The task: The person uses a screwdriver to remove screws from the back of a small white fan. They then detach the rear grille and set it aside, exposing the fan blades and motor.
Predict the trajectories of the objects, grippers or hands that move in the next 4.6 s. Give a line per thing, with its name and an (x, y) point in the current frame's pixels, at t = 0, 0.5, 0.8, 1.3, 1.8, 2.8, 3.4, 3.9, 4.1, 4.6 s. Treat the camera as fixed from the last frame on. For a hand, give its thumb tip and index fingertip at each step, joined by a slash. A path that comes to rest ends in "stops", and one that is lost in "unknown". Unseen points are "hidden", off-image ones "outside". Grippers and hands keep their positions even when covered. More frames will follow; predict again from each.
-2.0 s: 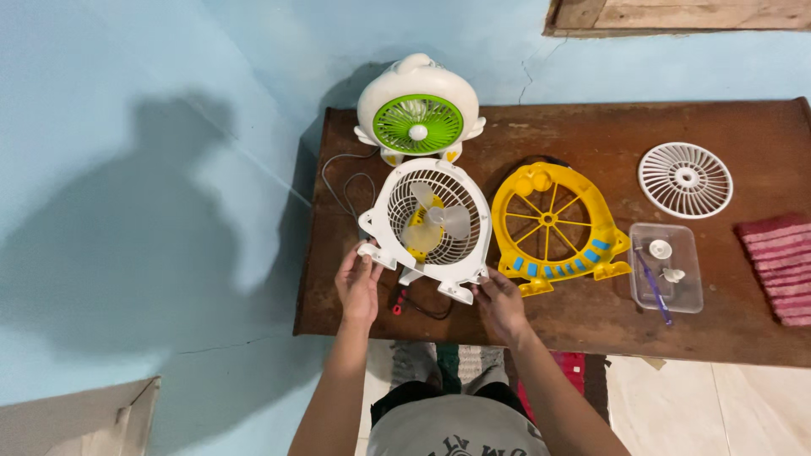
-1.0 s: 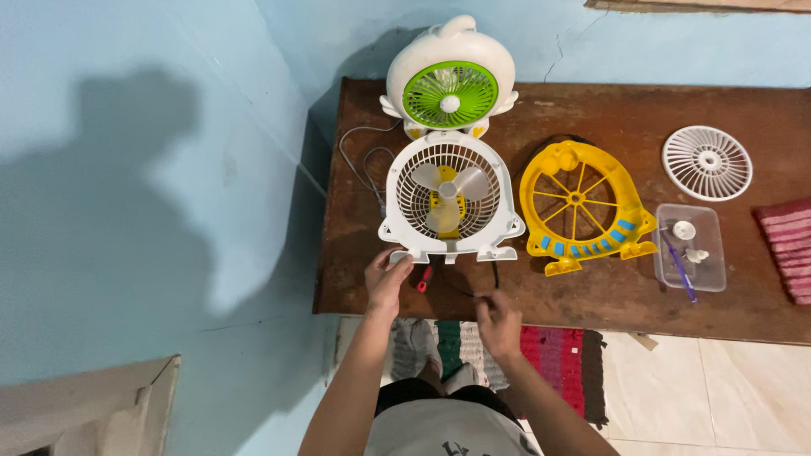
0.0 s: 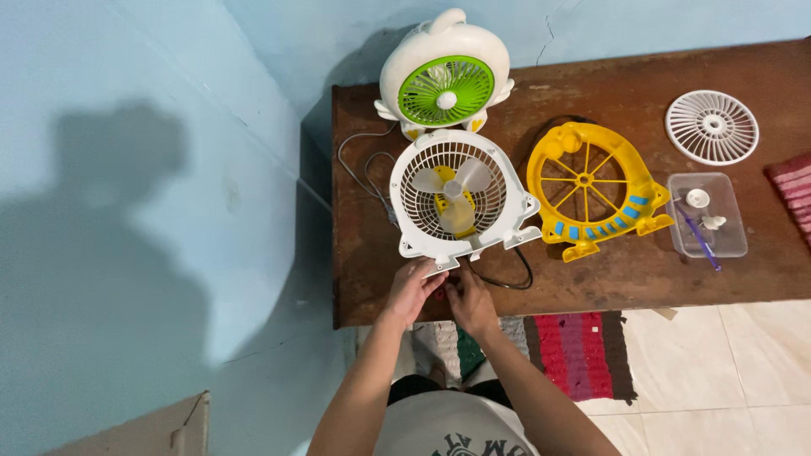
red and black screwdriver: (447, 278) (447, 278) (447, 278) (447, 278) (447, 278) hidden hidden (448, 263) (444, 265) (467, 298)
left hand: (427, 260)/(436, 256) (407, 256)/(436, 259) (427, 285)/(444, 283) (537, 298)/(556, 284) (517, 251)/(520, 233) (507, 252)/(517, 240) (500, 252)/(509, 238) (449, 276)/(435, 262) (447, 280)/(434, 270) (471, 324)/(462, 314)
right hand: (450, 287)/(460, 260) (467, 282)/(461, 282) (480, 283)/(473, 281) (556, 262)/(522, 255) (542, 241)/(521, 241) (534, 240)/(516, 244) (532, 237)/(504, 244) (507, 258)/(494, 261) (497, 266)/(486, 271) (483, 292)/(473, 296)

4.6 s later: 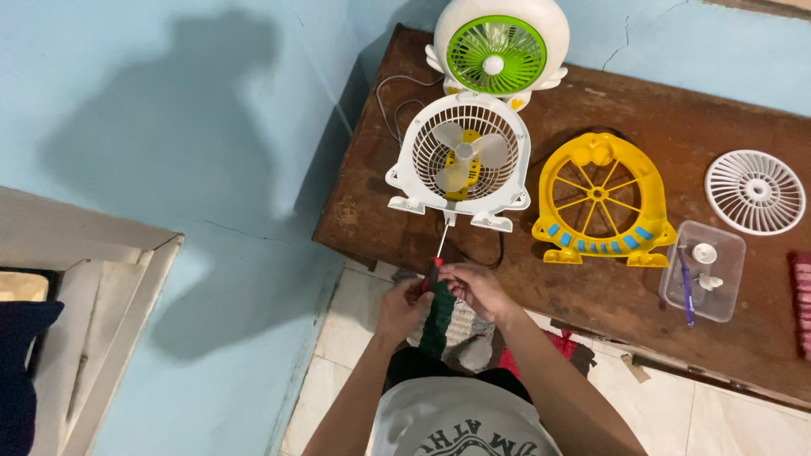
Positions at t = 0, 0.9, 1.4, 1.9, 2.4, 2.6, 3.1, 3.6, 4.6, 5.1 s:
white fan housing with blades: (463, 158) (470, 169) (467, 173) stops
red and black screwdriver: (435, 267) (529, 292) (542, 278) (591, 268) (638, 279) (639, 275) (574, 259) (533, 253) stops
left hand: (430, 293)/(426, 283) (495, 237)/(502, 230) (523, 250)/(523, 239) (608, 241)/(610, 258) (669, 252)/(668, 267) (666, 249)/(666, 264) (559, 241)/(563, 243) (473, 240)/(486, 232) stops
right hand: (453, 269)/(443, 270) (541, 285)/(518, 285) (557, 266)/(533, 266) (657, 281)/(635, 280) (737, 285)/(693, 280) (750, 289)/(717, 275) (581, 269)/(574, 261) (538, 263)/(535, 249) stops

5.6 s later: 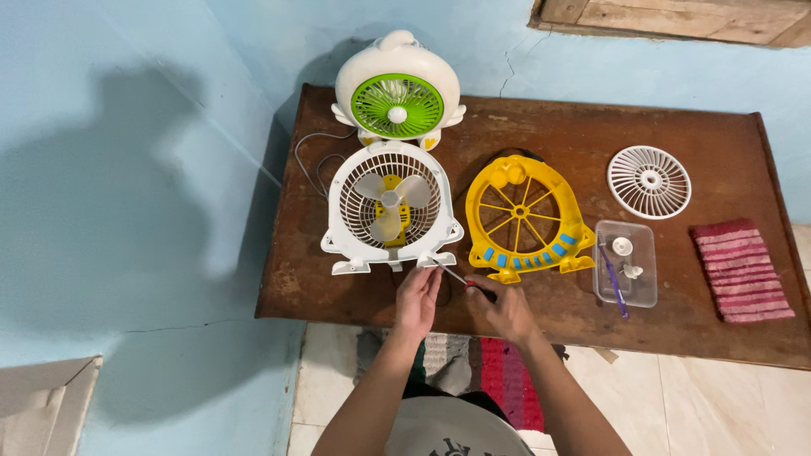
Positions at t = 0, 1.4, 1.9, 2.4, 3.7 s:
red and black screwdriver: (469, 284) (534, 286) (665, 314) (607, 274) (386, 165)
left hand: (419, 270)/(428, 263) (497, 290)/(501, 284) (616, 282)/(614, 277) (600, 271)/(606, 271) (386, 153)/(398, 153)
right hand: (472, 292)/(472, 278) (541, 291)/(535, 282) (663, 321)/(665, 309) (599, 287)/(610, 272) (462, 201)/(461, 202)

